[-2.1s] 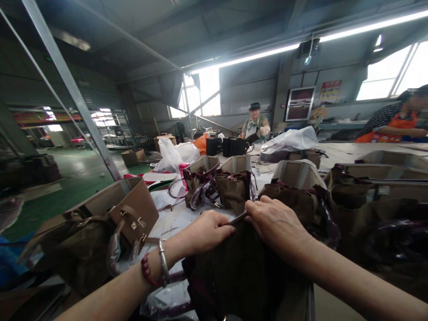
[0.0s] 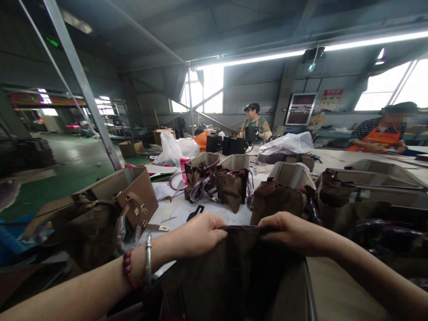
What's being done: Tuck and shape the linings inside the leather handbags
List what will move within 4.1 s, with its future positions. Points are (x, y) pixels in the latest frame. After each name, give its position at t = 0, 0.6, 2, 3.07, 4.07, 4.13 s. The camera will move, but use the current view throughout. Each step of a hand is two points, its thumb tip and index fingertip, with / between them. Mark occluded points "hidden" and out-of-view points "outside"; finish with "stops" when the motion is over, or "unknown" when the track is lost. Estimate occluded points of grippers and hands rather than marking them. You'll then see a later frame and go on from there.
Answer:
burgundy leather handbag with olive lining: (237, 278) (248, 265) (253, 260) (259, 253) (265, 262) (266, 262)
left hand: (229, 238)/(234, 249) (242, 227)/(242, 238) (247, 223)/(257, 229) (253, 216)/(257, 226) (264, 217)/(269, 225) (265, 217)/(271, 225)
right hand: (262, 242)/(261, 246) (251, 230)/(246, 217) (265, 232)/(263, 237) (272, 235)/(269, 227) (257, 250)/(255, 253) (261, 254)/(258, 256)

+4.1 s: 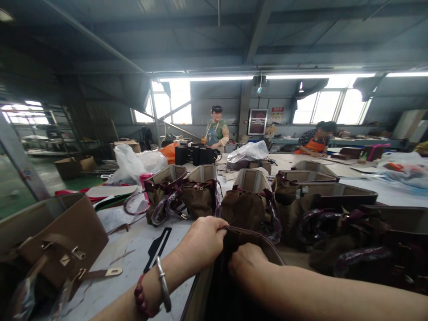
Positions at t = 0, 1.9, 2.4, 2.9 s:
burgundy leather handbag with olive lining: (233, 281) hidden (243, 292) (237, 270)

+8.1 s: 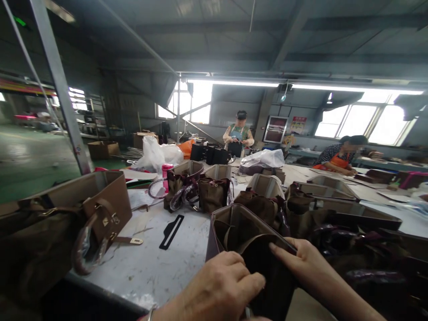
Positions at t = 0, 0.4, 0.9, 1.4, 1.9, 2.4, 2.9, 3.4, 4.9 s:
burgundy leather handbag with olive lining: (251, 263) (250, 282) (259, 277) (249, 253) (245, 252) (252, 262) (257, 263) (254, 264) (252, 263)
left hand: outside/(267, 293) (234, 289)/(228, 272) (257, 259)/(249, 266) (246, 243)/(248, 246) (246, 240)/(245, 245) (252, 236)/(243, 241) (255, 230)/(253, 232) (255, 224)/(254, 228) (263, 242)/(254, 247)
right hand: (267, 246)/(273, 258) (279, 286)/(270, 282) (283, 272)/(267, 247) (272, 254)/(261, 256) (274, 250)/(260, 246) (277, 246)/(264, 246) (277, 248)/(265, 245) (279, 249)/(267, 247) (291, 253)/(288, 257)

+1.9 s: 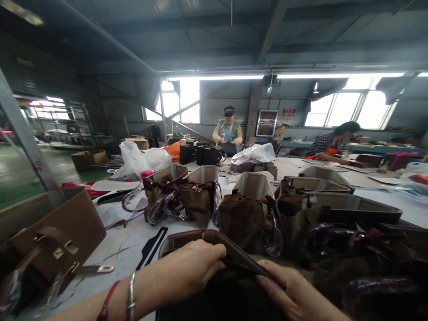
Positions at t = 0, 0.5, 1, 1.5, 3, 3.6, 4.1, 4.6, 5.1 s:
burgundy leather handbag with olive lining: (221, 284) (229, 298) (236, 298) (233, 298) stops
left hand: (221, 266)/(222, 273) (230, 259)/(221, 266) (235, 249)/(234, 251) (236, 240)/(235, 245) (243, 267)/(233, 274) (241, 251)/(231, 262) (241, 238)/(240, 246) stops
right hand: (257, 278)/(240, 271) (260, 271)/(247, 269) (262, 273)/(249, 267) (264, 274)/(251, 269) (280, 275)/(277, 279) (280, 275)/(280, 283) (282, 276)/(285, 290) (281, 282)/(287, 299) (281, 287)/(282, 299)

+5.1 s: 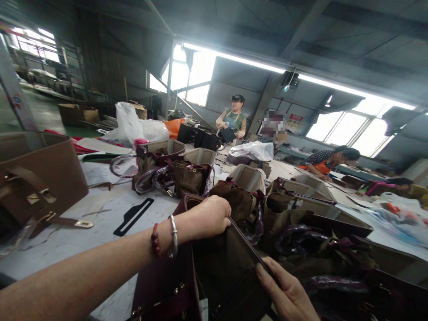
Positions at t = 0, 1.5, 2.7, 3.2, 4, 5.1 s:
burgundy leather handbag with olive lining: (207, 269) (198, 269) (194, 276) (196, 270) (204, 261) (195, 265)
left hand: (228, 221)/(228, 227) (219, 220)/(220, 224) (203, 219)/(196, 221) (203, 209)/(196, 212) (203, 204)/(197, 208) (192, 201)/(187, 205)
right hand: (257, 269)/(254, 279) (233, 219)/(231, 232) (226, 229)/(232, 241) (223, 231)/(231, 243) (212, 221)/(215, 226) (203, 214)/(199, 217)

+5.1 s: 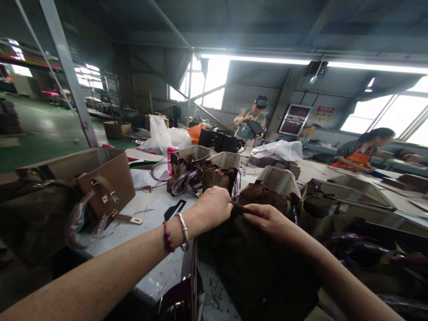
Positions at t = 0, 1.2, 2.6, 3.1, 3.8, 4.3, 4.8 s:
burgundy leather handbag with olive lining: (241, 266) (268, 263) hidden (222, 267) (226, 277) (228, 262) (228, 254)
left hand: (231, 205)/(225, 208) (252, 255)/(264, 233) unknown
right hand: (243, 217)/(238, 220) (254, 217)/(252, 224) unknown

